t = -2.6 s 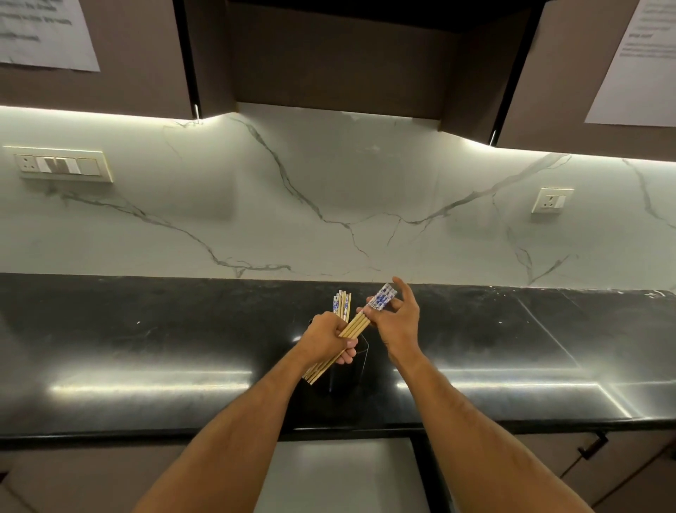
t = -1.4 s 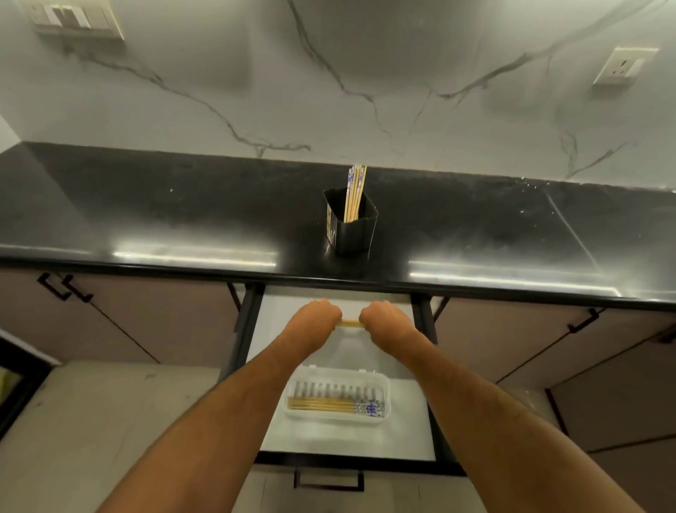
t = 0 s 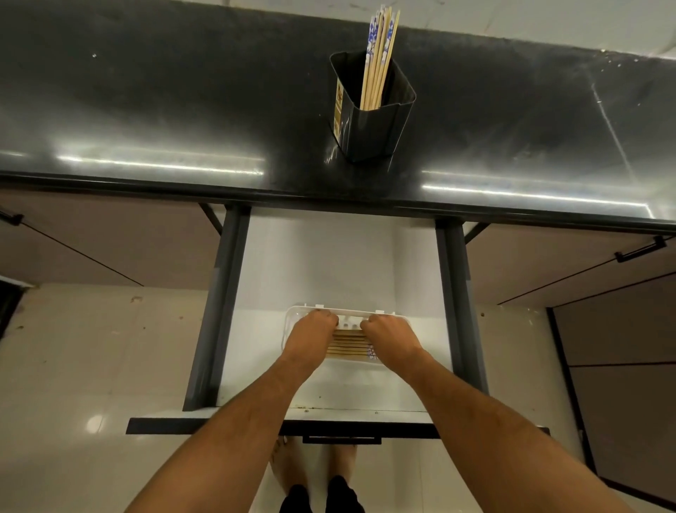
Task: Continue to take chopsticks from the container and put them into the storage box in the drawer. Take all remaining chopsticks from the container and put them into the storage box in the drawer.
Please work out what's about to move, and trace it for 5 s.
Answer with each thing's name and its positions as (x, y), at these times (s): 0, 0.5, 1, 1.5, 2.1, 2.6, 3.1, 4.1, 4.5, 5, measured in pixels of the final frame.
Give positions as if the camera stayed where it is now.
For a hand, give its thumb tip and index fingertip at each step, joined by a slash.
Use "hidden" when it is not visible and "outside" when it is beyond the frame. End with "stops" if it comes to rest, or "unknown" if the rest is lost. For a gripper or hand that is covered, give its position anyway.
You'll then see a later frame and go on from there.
clear plastic storage box: (346, 335) (346, 335) (346, 335) (346, 335) (346, 335) (349, 337) (349, 338) (346, 359) hidden hidden
left hand: (328, 328)/(332, 323) (332, 331)/(335, 318) (323, 326)/(325, 318) (326, 320)/(331, 330) (278, 302)/(287, 302) (280, 311)/(293, 314) (280, 312)/(292, 315) (357, 111)/(339, 65) (396, 15)/outside (387, 19)/(362, 6)
right hand: (371, 342)/(366, 329) (374, 344)/(371, 333) (372, 343)/(370, 331) (369, 345)/(372, 330) (429, 312)/(417, 321) (426, 310)/(410, 327) (419, 309)/(408, 325) (406, 135)/(438, 101) (416, 23)/outside (390, 14)/(402, 9)

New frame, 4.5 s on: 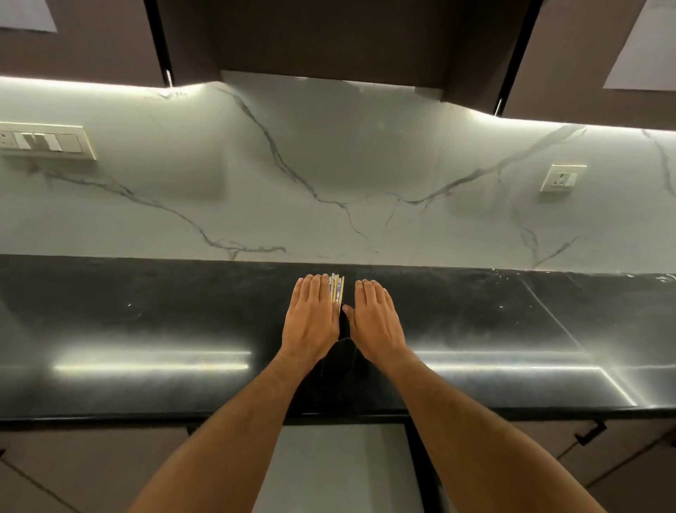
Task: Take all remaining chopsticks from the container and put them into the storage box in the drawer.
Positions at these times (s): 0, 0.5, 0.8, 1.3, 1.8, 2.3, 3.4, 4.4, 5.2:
bunch of wooden chopsticks with blue-patterned tops: (337, 295) (337, 295) (337, 295) (332, 311) (334, 311) (333, 310) (333, 286) (332, 299) (313, 314)
left hand: (334, 304)/(322, 281) (333, 293)/(318, 282) (330, 290)/(322, 282) (331, 291)/(329, 291) (328, 286)/(325, 292) (325, 284)/(326, 288) (335, 275)/(343, 276) (338, 286)/(346, 289) (318, 304)/(328, 302)
right hand: (346, 307)/(360, 285) (335, 290)/(343, 283) (335, 289)/(346, 278) (331, 291)/(335, 287) (335, 290)/(338, 286) (340, 285)/(340, 284) (335, 251)/(337, 246) (348, 254)/(346, 252) (400, 175)/(396, 174)

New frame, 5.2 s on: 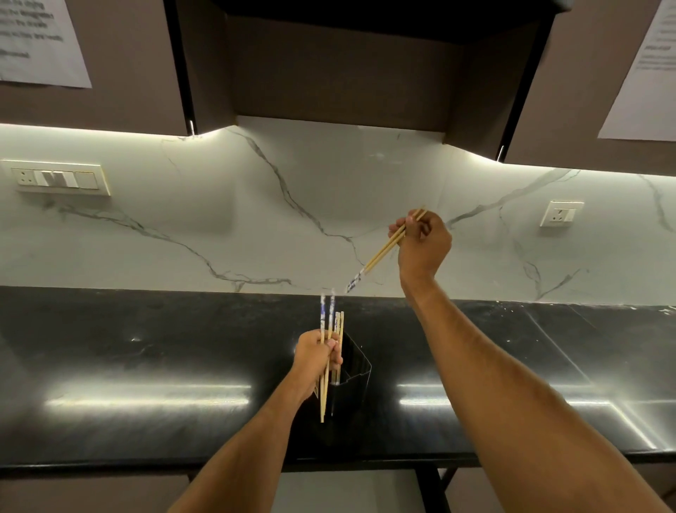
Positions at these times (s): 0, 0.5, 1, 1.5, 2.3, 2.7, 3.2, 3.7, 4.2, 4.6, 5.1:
bunch of wooden chopsticks with blue-patterned tops: (326, 354) (336, 301) (321, 309) (325, 307) (335, 343) (338, 348) (339, 353) (342, 351) (347, 356) (346, 368) (351, 399)
left hand: (329, 343)/(339, 340) (327, 298)/(337, 290) (313, 303)/(318, 295) (324, 296)/(332, 290) (340, 337)/(351, 338) (342, 340)/(353, 340) (344, 344)/(355, 345) (346, 355)/(352, 353) (348, 363)/(349, 363) (343, 371)/(347, 367) (336, 404)/(341, 400)
right hand: (412, 219)/(407, 218) (374, 292)/(380, 287) (351, 320)/(346, 322) (336, 348)/(330, 352) (347, 304)/(347, 276) (346, 311)/(349, 281) (348, 312)/(351, 291) (362, 314)/(369, 299) (371, 324)/(383, 303) (373, 369)/(369, 367) (377, 403)/(373, 400)

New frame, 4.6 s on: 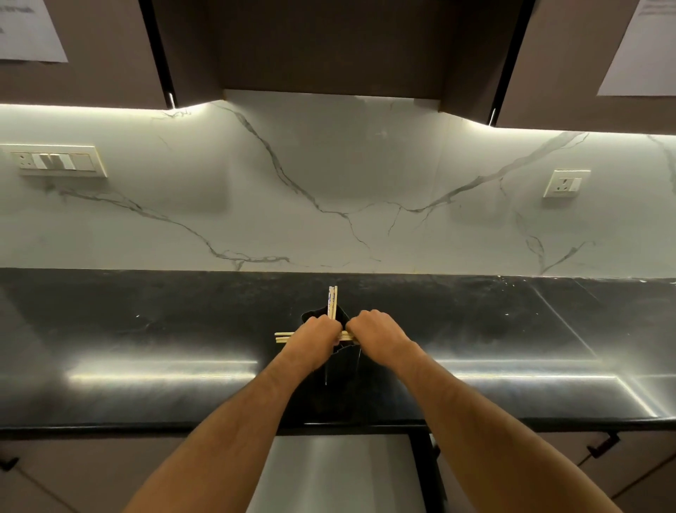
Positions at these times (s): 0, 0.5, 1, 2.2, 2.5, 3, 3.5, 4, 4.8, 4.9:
bunch of wooden chopsticks with blue-patterned tops: (334, 337) (337, 366) (332, 499) outside outside outside hidden hidden hidden hidden
left hand: (330, 340)/(335, 337) (322, 371)/(327, 367) (303, 497)/(308, 491) outside outside outside outside outside outside outside
right hand: (359, 338)/(356, 336) (362, 370)/(358, 367) (362, 498)/(359, 498) outside outside outside outside outside outside outside

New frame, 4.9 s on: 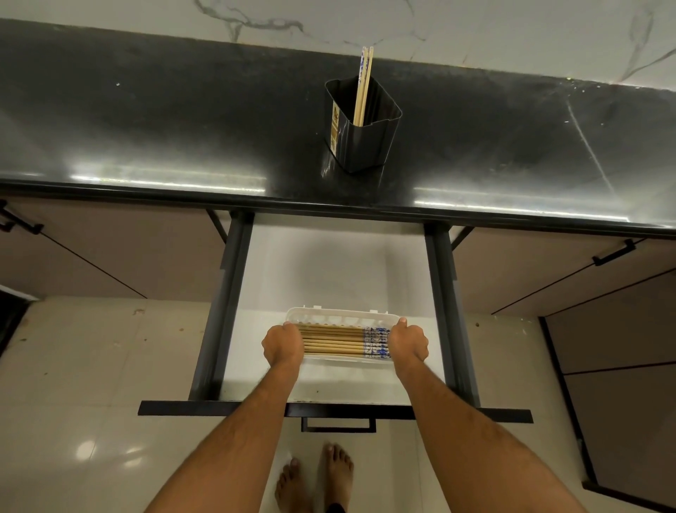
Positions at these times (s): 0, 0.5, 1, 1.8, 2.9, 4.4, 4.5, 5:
bunch of wooden chopsticks with blue-patterned tops: (362, 93) (362, 93) (362, 93) (362, 93) (363, 87) (337, 6) outside outside
left hand: (281, 326)/(293, 337) (295, 281)/(292, 289) (348, 135)/(324, 89) (375, 23)/outside (359, 65)/(354, 54) outside outside outside
right hand: (403, 319)/(398, 335) (401, 283)/(408, 294) (410, 156)/(444, 125) (397, 29)/(421, 1) (359, 57)/(363, 53) outside outside outside

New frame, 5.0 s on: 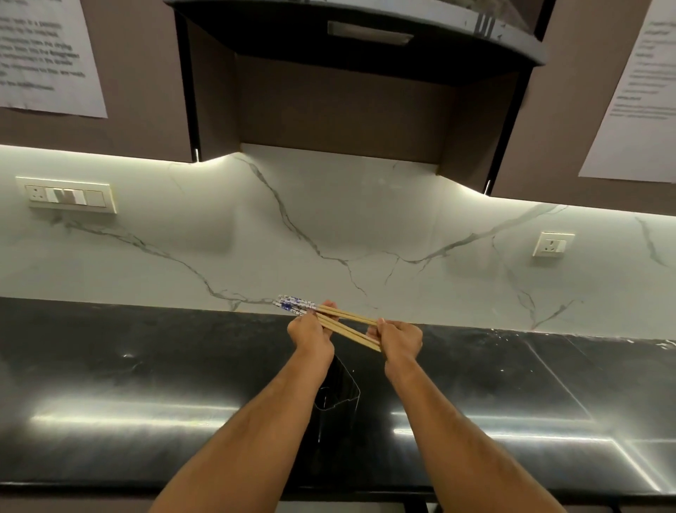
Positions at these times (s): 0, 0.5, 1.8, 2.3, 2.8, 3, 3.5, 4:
bunch of wooden chopsticks with blue-patterned tops: (333, 322) (330, 327) (335, 328) (337, 327) (335, 350) (340, 362) (337, 368) (332, 379)
left hand: (313, 312)/(318, 308) (313, 312)/(315, 309) (333, 311)/(339, 308) (337, 313)/(343, 309) (342, 334)/(349, 336) (348, 346)/(354, 349) (346, 361)/(353, 364) (337, 382)/(341, 384)
right hand: (380, 322)/(379, 325) (364, 347)/(367, 351) (384, 354)/(343, 362) (383, 358)/(339, 352) (359, 316)/(348, 322) (341, 318)/(338, 318) (349, 328)/(347, 324) (353, 340)/(352, 335)

